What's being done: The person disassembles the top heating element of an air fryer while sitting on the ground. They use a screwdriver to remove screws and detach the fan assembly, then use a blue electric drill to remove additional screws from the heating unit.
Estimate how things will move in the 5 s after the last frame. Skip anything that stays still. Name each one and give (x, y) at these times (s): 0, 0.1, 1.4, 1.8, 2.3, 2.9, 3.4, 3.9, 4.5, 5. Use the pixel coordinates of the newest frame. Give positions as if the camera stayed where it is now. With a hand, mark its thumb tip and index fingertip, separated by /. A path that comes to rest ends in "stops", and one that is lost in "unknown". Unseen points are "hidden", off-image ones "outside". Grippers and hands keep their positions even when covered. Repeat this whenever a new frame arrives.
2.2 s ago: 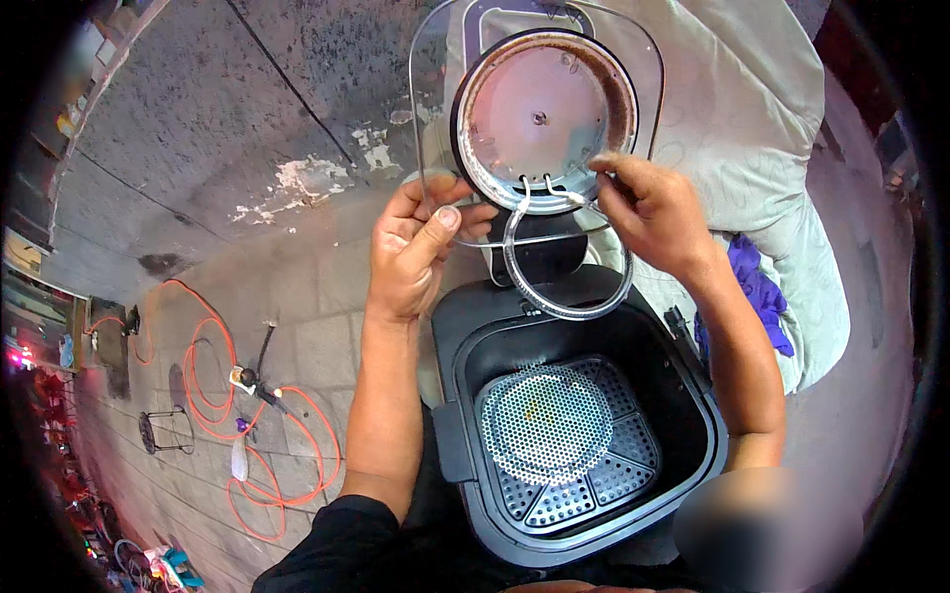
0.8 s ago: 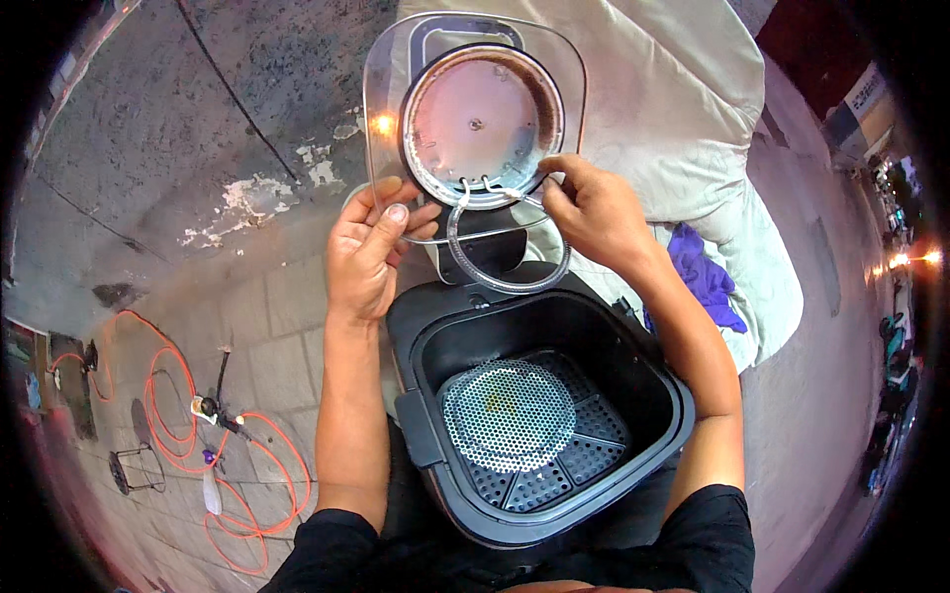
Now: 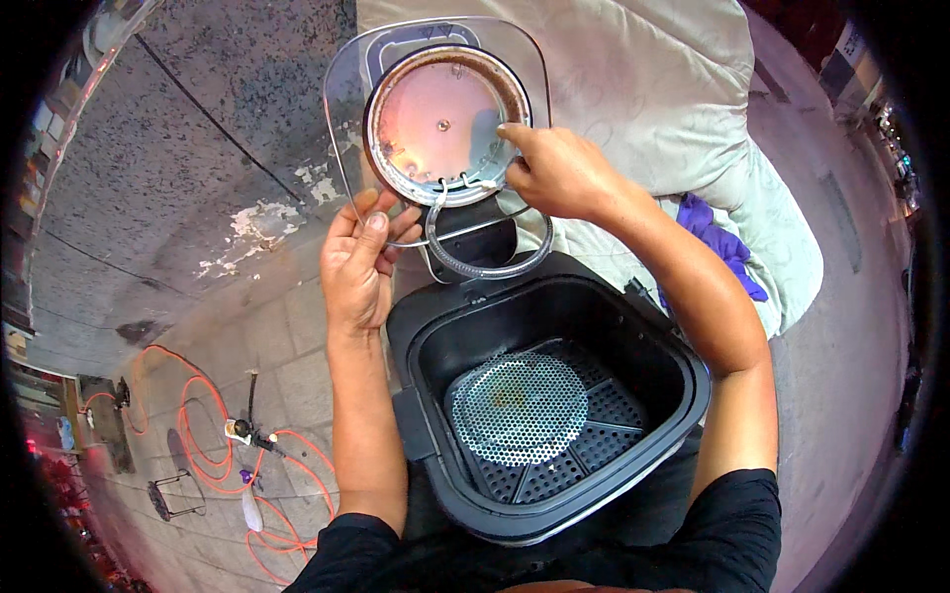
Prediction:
blue electric drill: hidden hidden (664, 300) (664, 300) hidden hidden hidden (679, 301) (708, 311) (633, 214)
left hand: (377, 216)/(376, 195) (378, 215)/(376, 194) (383, 218)/(380, 194) (383, 219)/(382, 194) (379, 219)/(377, 194) (376, 219)/(373, 195) (376, 216)/(373, 195) (380, 213)/(378, 193) (391, 210)/(383, 192) (402, 206)/(395, 184)
right hand: (523, 162)/(508, 130) (520, 164)/(504, 131) (524, 160)/(517, 134) (574, 185)/(570, 177) (636, 262)/(628, 255) (638, 277)/(632, 273) (652, 284)/(656, 272) (660, 328)/(668, 303) (701, 323)/(706, 315) (652, 206)/(649, 210)

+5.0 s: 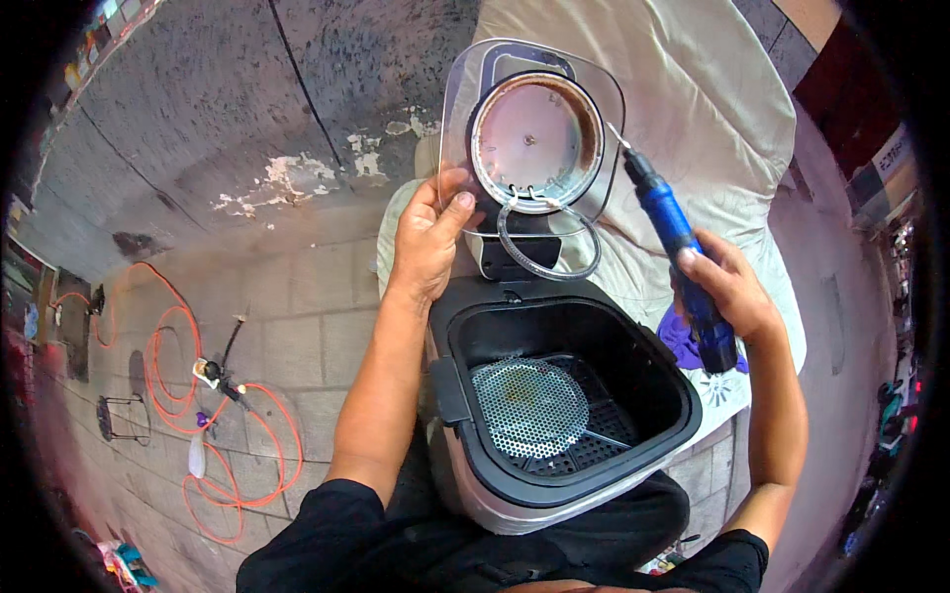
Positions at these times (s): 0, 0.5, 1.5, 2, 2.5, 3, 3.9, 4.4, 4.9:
blue electric drill: (680, 252) (659, 174) (661, 157) (661, 116) (672, 122) (703, 161) (672, 214) (652, 238) (643, 238)
right hand: (686, 253)/(677, 258) (654, 192)/(679, 186) (657, 175)/(684, 167) (660, 146)/(684, 116) (660, 154)/(688, 125) (688, 190)/(713, 155) (670, 251)/(694, 215) (633, 254)/(674, 241) (625, 252)/(670, 244)

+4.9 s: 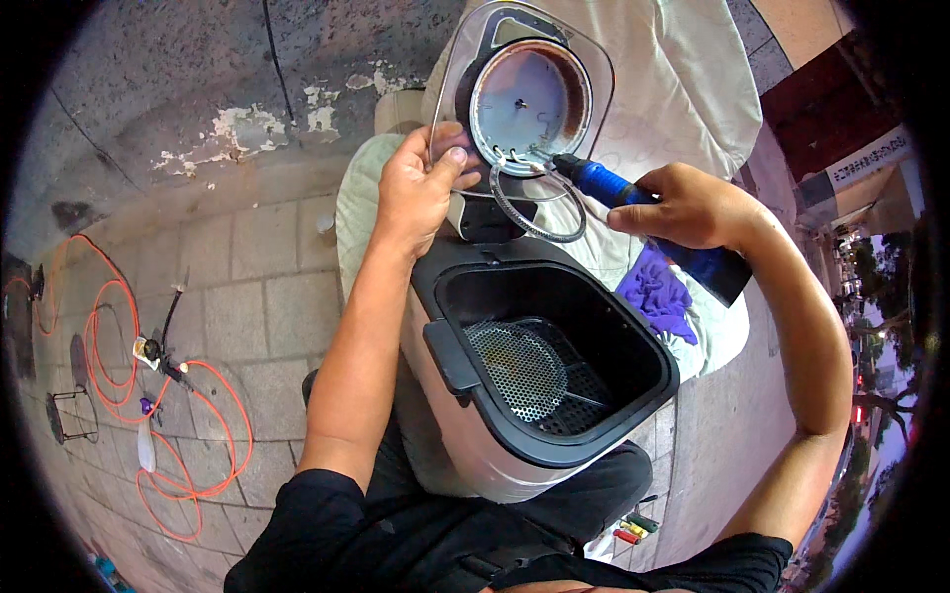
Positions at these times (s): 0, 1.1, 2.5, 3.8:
blue electric drill: (646, 211) (644, 215) (656, 220) (655, 185)
right hand: (614, 222)/(648, 219) (611, 206)/(640, 225) (626, 224)/(650, 222) (612, 174)/(648, 199)

